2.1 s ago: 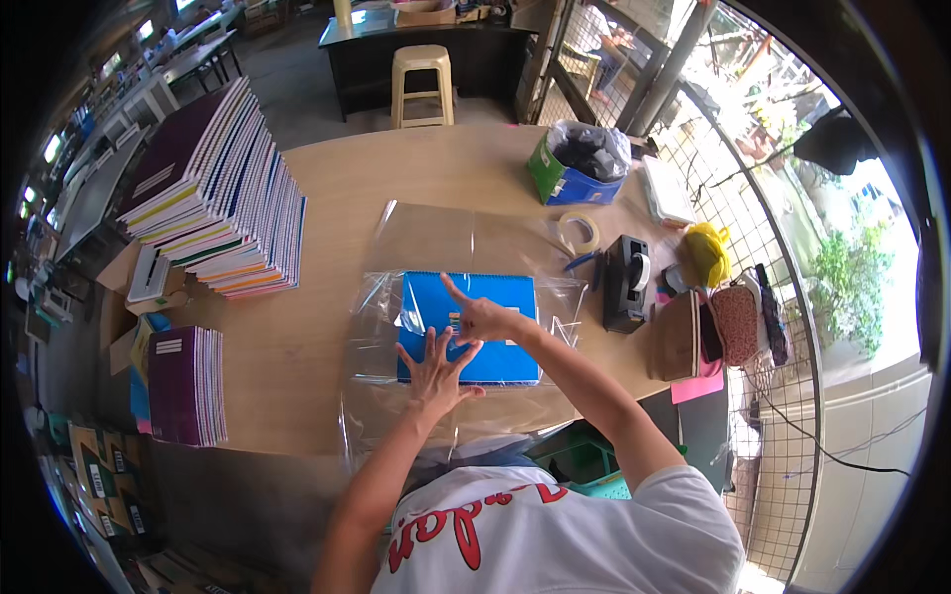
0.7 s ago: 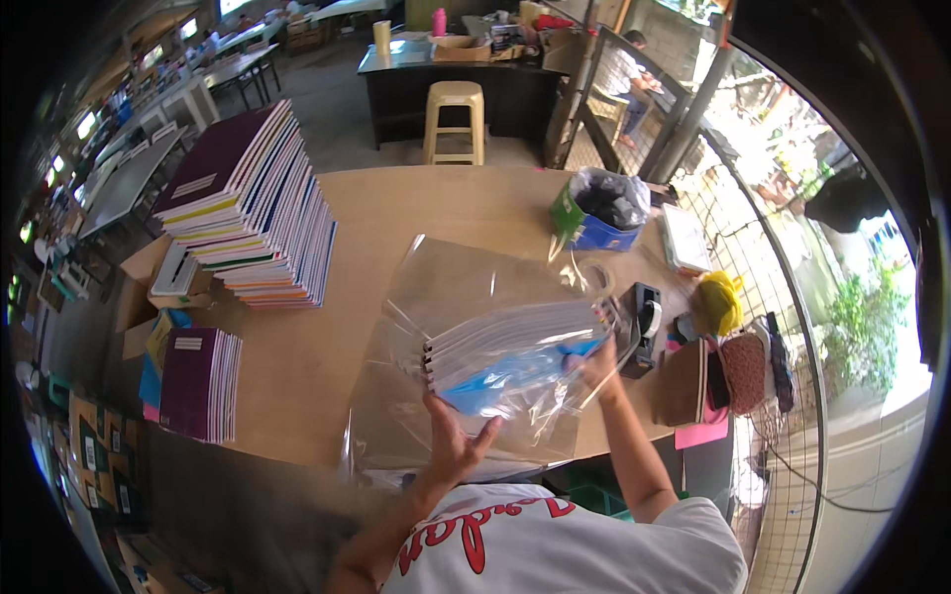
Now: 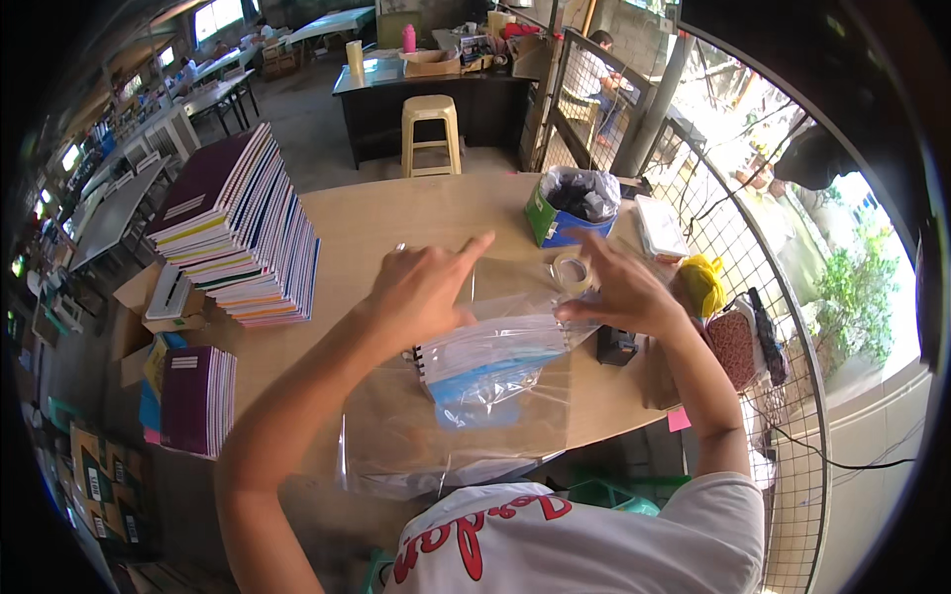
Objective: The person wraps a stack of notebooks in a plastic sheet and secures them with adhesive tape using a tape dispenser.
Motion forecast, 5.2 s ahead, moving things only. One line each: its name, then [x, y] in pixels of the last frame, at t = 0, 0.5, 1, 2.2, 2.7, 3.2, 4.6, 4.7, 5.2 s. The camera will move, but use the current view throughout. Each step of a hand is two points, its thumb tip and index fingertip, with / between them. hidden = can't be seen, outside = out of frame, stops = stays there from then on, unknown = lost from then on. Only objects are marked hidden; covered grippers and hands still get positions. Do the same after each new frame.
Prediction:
left hand: [472, 312]/[477, 274] [485, 396]/[417, 362] [486, 419]/[461, 371] [511, 415]/[513, 354] [500, 391]/[501, 357] [502, 393]/[500, 355] [469, 355]/[449, 313] [466, 371]/[455, 346] [464, 351]/[445, 346]
right hand: [569, 298]/[578, 254] [511, 395]/[495, 375] [546, 254]/[551, 228] [484, 272]/[474, 253] [633, 331]/[639, 342] [604, 372]/[601, 367] [526, 343]/[529, 323] [533, 345]/[538, 328] [527, 326]/[533, 316]

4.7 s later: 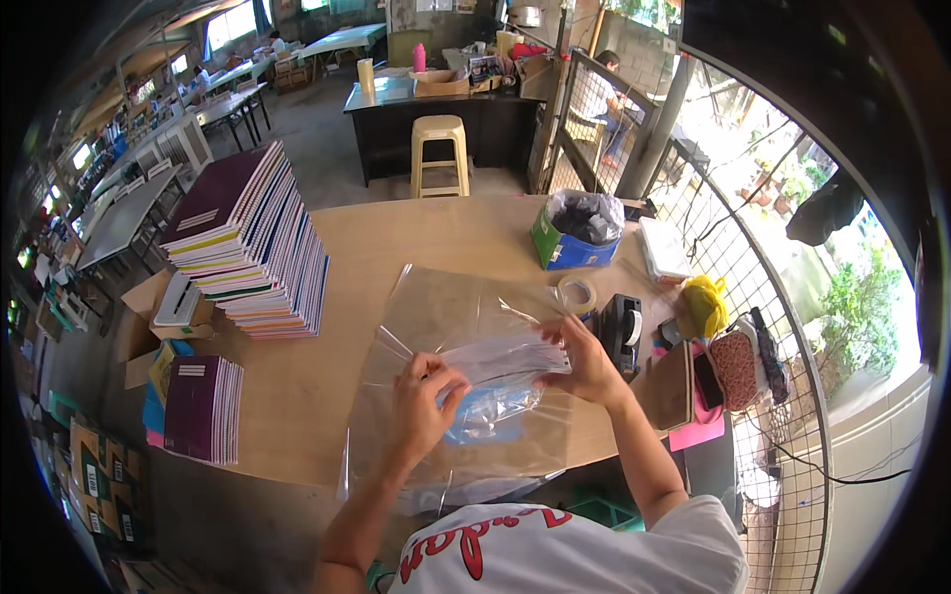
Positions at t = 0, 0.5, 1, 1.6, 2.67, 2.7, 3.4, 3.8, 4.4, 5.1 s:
left hand: [470, 389]/[460, 365] [468, 369]/[450, 365] [492, 361]/[459, 332] [482, 363]/[475, 337] [453, 402]/[472, 371] [457, 401]/[477, 367] [479, 383]/[492, 332] [480, 380]/[490, 330] [532, 378]/[522, 333] [467, 405]/[425, 354]
right hand: [535, 365]/[540, 349] [530, 347]/[536, 337] [527, 346]/[536, 336] [530, 346]/[531, 331] [520, 402]/[505, 395] [521, 402]/[504, 394] [633, 362]/[631, 370] [555, 397]/[545, 410] [468, 422]/[468, 431] [527, 411]/[527, 387]

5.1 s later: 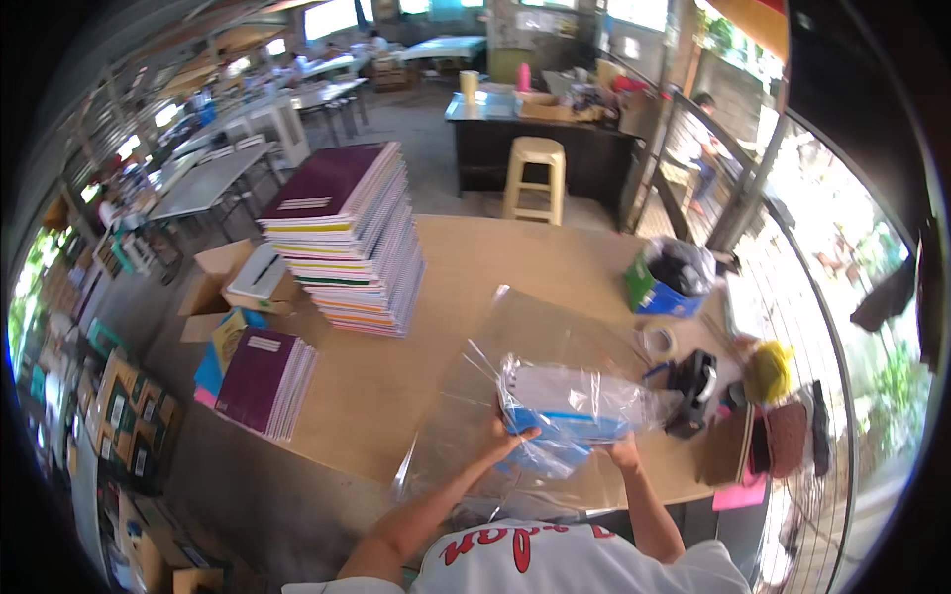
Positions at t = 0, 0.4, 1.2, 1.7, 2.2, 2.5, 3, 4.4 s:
clear plastic wrapping sheet: [572, 407] [572, 379] [583, 413] [582, 416] [585, 417] [587, 415] [576, 428] [570, 429]
left hand: [538, 434]/[505, 378] [500, 385]/[540, 363] [564, 466]/[510, 409] [539, 495]/[543, 434] [521, 493]/[553, 425] [517, 490]/[556, 428] [495, 487]/[561, 434] [496, 492]/[571, 446]
right hand: [589, 447]/[594, 424] [635, 411]/[627, 348] [651, 339]/[664, 312] [639, 520]/[612, 485] [672, 406]/[648, 397] [647, 411]/[631, 386] [628, 424]/[630, 410] [615, 426]/[614, 416]

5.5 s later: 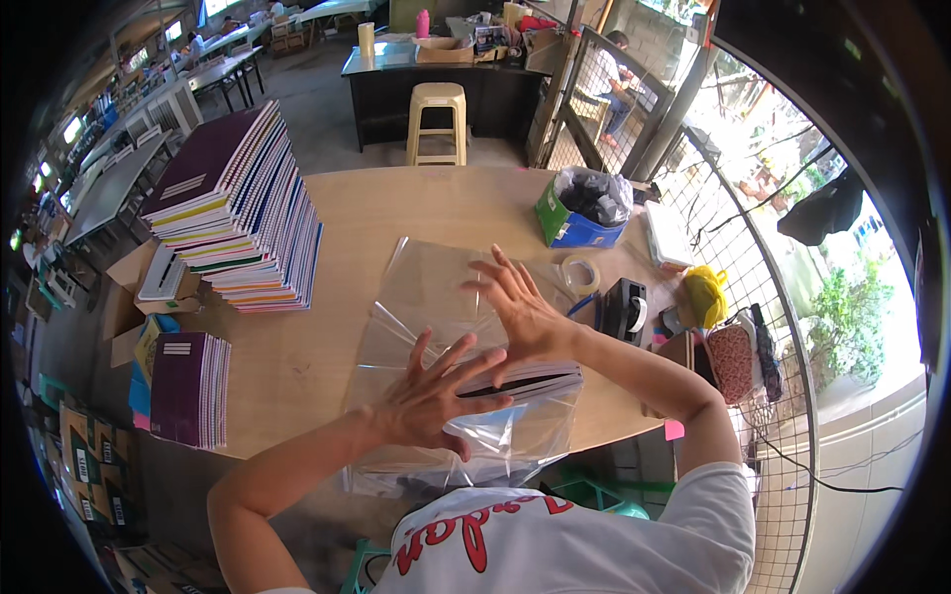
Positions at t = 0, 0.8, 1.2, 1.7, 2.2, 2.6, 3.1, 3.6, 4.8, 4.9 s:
stack of spiral notebooks with blue and purple covers: [498, 396] [514, 378] [508, 381] [492, 384] [506, 388] [497, 390] [498, 391] [510, 377] [508, 374] [503, 373]
clear plastic wrapping sheet: [501, 394] [517, 370] [508, 375] [492, 379] [509, 383] [501, 385] [503, 381] [515, 368] [510, 363] [504, 361]
left hand: [477, 465]/[508, 403] [455, 466]/[496, 404] [455, 464]/[502, 405] [467, 464]/[510, 431] [527, 299]/[511, 220] [522, 469]/[543, 461] [534, 352]/[519, 298] [508, 394]/[512, 374] [487, 379]/[474, 371] [486, 377]/[474, 368]
right hand: [495, 373]/[467, 295] [631, 349]/[630, 360] [599, 357]/[617, 314] [534, 385]/[553, 289] [592, 390]/[600, 352] [563, 432]/[540, 387] [526, 386]/[533, 382] [573, 386]/[577, 362] [597, 306]/[596, 287] [575, 354]/[581, 328]

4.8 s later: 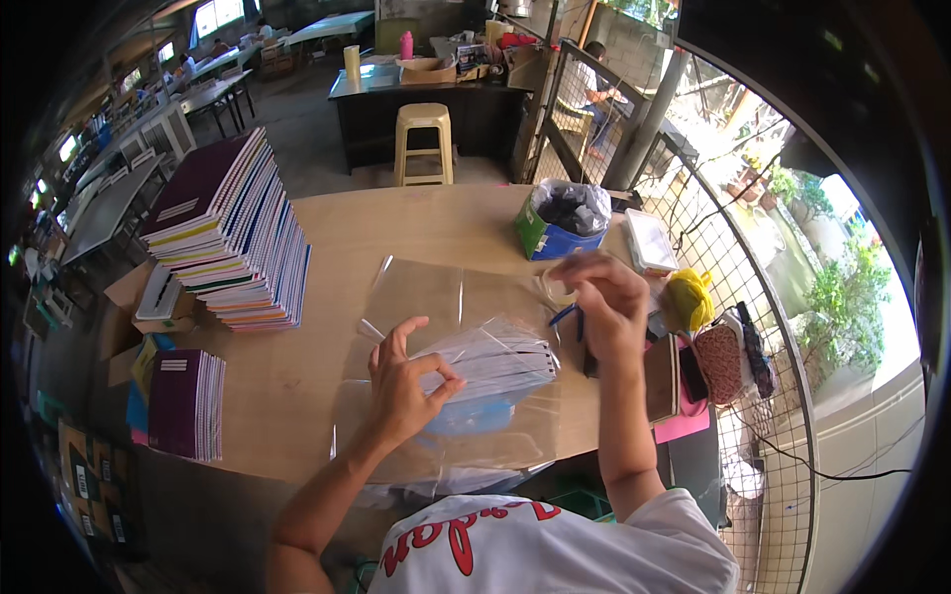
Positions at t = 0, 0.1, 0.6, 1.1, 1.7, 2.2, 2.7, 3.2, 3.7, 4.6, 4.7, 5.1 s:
stack of spiral notebooks with blue and purple covers: [483, 380] [478, 379] [479, 381] [480, 376] [479, 369] [487, 374] [485, 375] [501, 372] [492, 370] stops
clear plastic wrapping sheet: [483, 368] [477, 367] [482, 366] [481, 352] [483, 361] [480, 376] [486, 370] [506, 370] [496, 367] [489, 368] stops
left hand: [463, 385]/[450, 377] [462, 383]/[450, 375] [449, 367]/[435, 365] [455, 347]/[437, 321] [440, 346]/[444, 347] [443, 355]/[438, 346] [469, 385]/[483, 340] [466, 392]/[481, 335] [461, 388]/[474, 329] [468, 383]/[482, 327] [470, 381]/[484, 324] [495, 379]/[482, 335]
right hand: [559, 308]/[559, 291] [546, 358]/[550, 332] [520, 358]/[527, 351] [517, 340]/[521, 316] [520, 355]/[508, 332] [488, 410]/[487, 410] [499, 404]/[486, 397] [623, 349]/[620, 356] [619, 351]/[619, 356] [522, 400]/[517, 414] [501, 386]/[499, 403] [496, 388]/[507, 400]

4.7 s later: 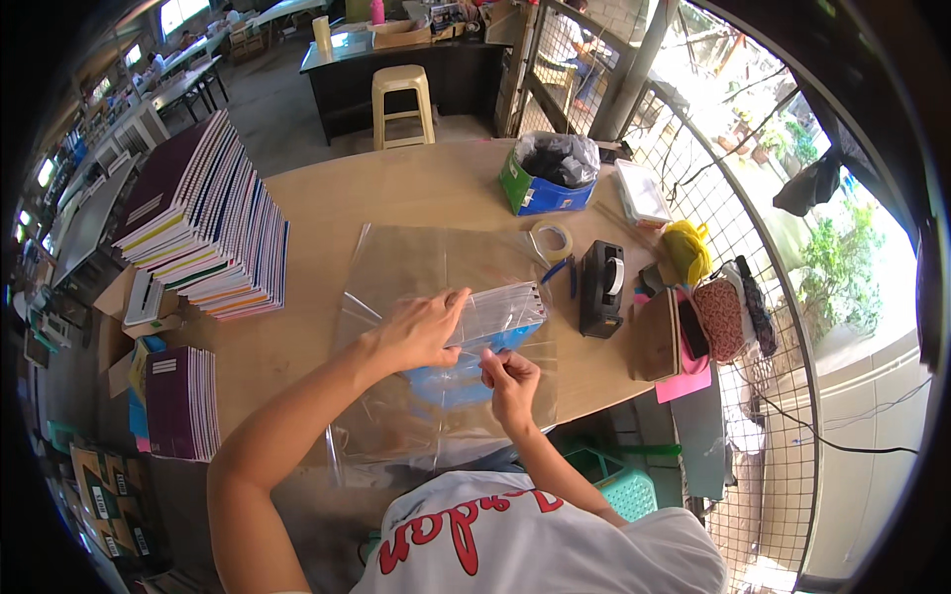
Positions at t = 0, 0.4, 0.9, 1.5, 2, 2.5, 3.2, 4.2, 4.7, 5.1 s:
stack of spiral notebooks with blue and purple covers: [468, 337] [471, 334] [483, 388] [144, 405] [150, 399] stops
clear plastic wrapping sheet: [471, 336] [473, 333] [485, 390] [144, 405] [150, 399] stops
stack of spiral notebooks with blue and purple covers: [165, 178] [165, 178] [165, 178] [165, 178] [165, 178] [175, 176] [202, 211] [453, 315] [437, 325] [457, 334]
left hand: [454, 351]/[465, 289] [481, 346]/[463, 300] [410, 370]/[432, 384] [130, 392]/[137, 390] [140, 400]/[131, 384] [147, 189]/[155, 204] [183, 319]/[142, 269] [421, 354]/[383, 286] [422, 360]/[394, 305] [430, 372]/[399, 319]
right hand: [489, 353]/[487, 371] [485, 353]/[498, 365] [541, 337]/[516, 347] [174, 417]/[189, 362] [174, 424]/[182, 377] [196, 164]/[213, 167] [225, 198]/[247, 196] [497, 348]/[516, 279] [458, 368]/[466, 236] [505, 342]/[511, 317]

